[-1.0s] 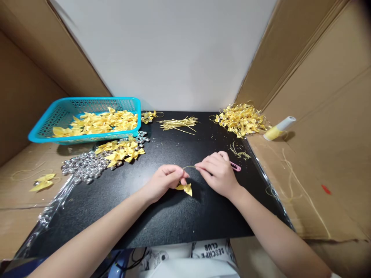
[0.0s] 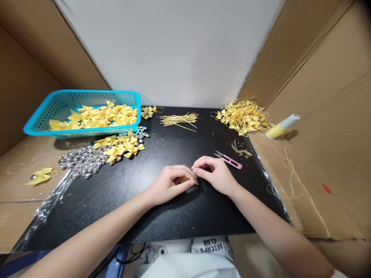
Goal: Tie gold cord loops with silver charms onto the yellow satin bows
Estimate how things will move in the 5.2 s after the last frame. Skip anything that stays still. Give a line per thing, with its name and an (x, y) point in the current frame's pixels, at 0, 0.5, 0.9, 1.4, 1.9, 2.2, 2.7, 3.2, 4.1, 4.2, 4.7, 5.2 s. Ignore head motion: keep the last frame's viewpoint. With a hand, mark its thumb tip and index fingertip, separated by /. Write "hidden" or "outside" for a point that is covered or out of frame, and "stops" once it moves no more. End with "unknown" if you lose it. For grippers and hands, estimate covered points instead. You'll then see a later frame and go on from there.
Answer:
yellow satin bow with gold cord loop and silver charm: (190, 181) (190, 181) (189, 184) (188, 183) (187, 177) (185, 172) (180, 168) (178, 165) (179, 168) (180, 169) (180, 169) (184, 181)
left hand: (195, 182)/(196, 186) (192, 174)/(191, 179) (192, 177)/(192, 182) (190, 178)/(190, 182) (187, 173)/(190, 177) (186, 176)/(187, 175) (188, 169)/(185, 175) (186, 168)/(181, 173) (188, 169)/(186, 175) (189, 169)/(187, 175) (188, 172)/(189, 164) (183, 180)/(190, 166)
right hand: (193, 170)/(193, 173) (193, 170)/(187, 173) (193, 171)/(186, 176) (192, 171)/(190, 175) (191, 172)/(195, 170) (188, 172)/(197, 165) (190, 169)/(194, 167) (190, 172)/(192, 170) (188, 173)/(189, 169) (189, 171)/(190, 168) (196, 163)/(196, 160) (191, 170)/(190, 167)

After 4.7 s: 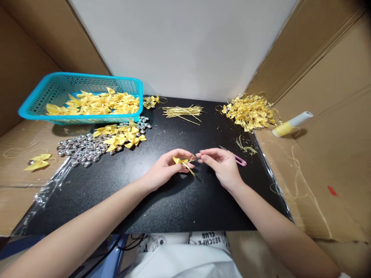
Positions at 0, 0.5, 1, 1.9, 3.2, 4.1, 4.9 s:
yellow satin bow with gold cord loop and silver charm: (183, 162) (186, 174) (183, 178) (185, 179) (179, 181) (174, 183) (177, 186)
left hand: (191, 166)/(191, 158) (186, 174)/(193, 160) (196, 171)/(194, 173) (192, 173)/(189, 176) (183, 173)/(181, 177) (179, 177)/(174, 181) (180, 179)/(174, 185)
right hand: (200, 157)/(199, 154) (194, 164)/(193, 161) (195, 167)/(192, 166) (197, 163)/(197, 162) (199, 158)/(201, 158) (200, 158)/(201, 158) (205, 154)/(205, 155)

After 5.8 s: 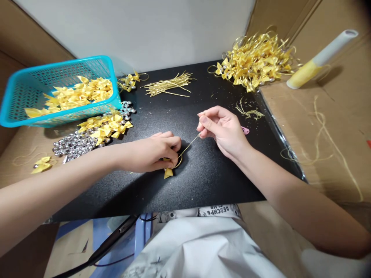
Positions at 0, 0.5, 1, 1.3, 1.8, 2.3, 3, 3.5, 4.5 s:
yellow satin bow with gold cord loop and silver charm: (169, 172) (173, 172) (173, 170) (172, 170) (179, 158) stops
pink thread snips: (245, 130) (245, 130) (245, 130) (245, 130) (228, 124) (228, 128) (199, 155) stops
left hand: (174, 164)/(170, 171) (177, 164)/(175, 168) (178, 153)/(181, 159) (196, 149)/(197, 148) (189, 122)/(195, 133) (186, 121)/(194, 131) stops
right hand: (198, 117)/(200, 119) (200, 111)/(205, 107) (197, 116)/(204, 117) (195, 117)/(203, 117) (221, 131)/(228, 121) (229, 131)/(232, 130) (194, 155)/(201, 162) (196, 155)/(203, 160) (196, 153)/(202, 159)

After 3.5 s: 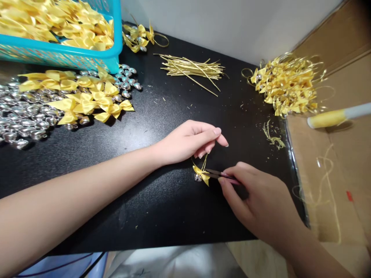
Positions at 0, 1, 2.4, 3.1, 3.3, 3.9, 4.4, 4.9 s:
pink thread snips: (223, 177) (222, 174) (225, 171) (226, 170) (230, 169) (225, 170) stops
right hand: (223, 179)/(224, 183) (222, 175)/(222, 180) (227, 172)/(226, 178) (229, 172)/(229, 178) (233, 171)/(231, 176) (225, 171)/(225, 175) (225, 171)/(224, 177) (227, 169)/(225, 176)

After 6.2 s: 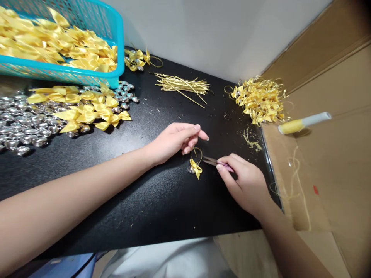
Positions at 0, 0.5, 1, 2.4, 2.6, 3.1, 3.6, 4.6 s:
yellow satin bow with gold cord loop and silver charm: (195, 168) (195, 168) (202, 155) (203, 154) (204, 156) (203, 155) (202, 154) (203, 158)
pink thread snips: (219, 164) (230, 146) (235, 147) (241, 149) (241, 149) (241, 149) (241, 149) (231, 146)
left hand: (202, 126)/(206, 139) (186, 129)/(176, 124) (199, 150)/(190, 158) (193, 152)/(190, 160) (200, 164)/(195, 165) (197, 160)/(190, 164) (197, 160)/(187, 166) (199, 159)/(186, 160)
right hand: (220, 165)/(218, 167) (227, 147)/(226, 145) (227, 149)/(224, 146) (212, 157)/(208, 168) (212, 158)/(207, 168) (209, 161)/(205, 169) (207, 158)/(207, 169) (225, 149)/(235, 143)

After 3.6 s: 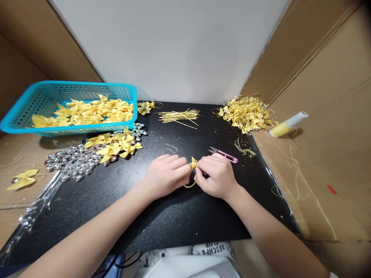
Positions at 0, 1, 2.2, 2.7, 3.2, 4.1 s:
pink thread snips: (224, 155) (224, 156) (209, 170) (209, 169) (226, 151) (214, 162)
left hand: (190, 169)/(184, 176) (191, 168)/(180, 170) (191, 171)/(192, 161) (191, 172)/(193, 161) (190, 168)/(189, 160) (191, 163)/(189, 164)
right hand: (198, 167)/(200, 177) (220, 159)/(229, 153) (211, 174)/(209, 172) (212, 173)/(210, 174) (224, 155)/(225, 151) (216, 169)/(215, 161)

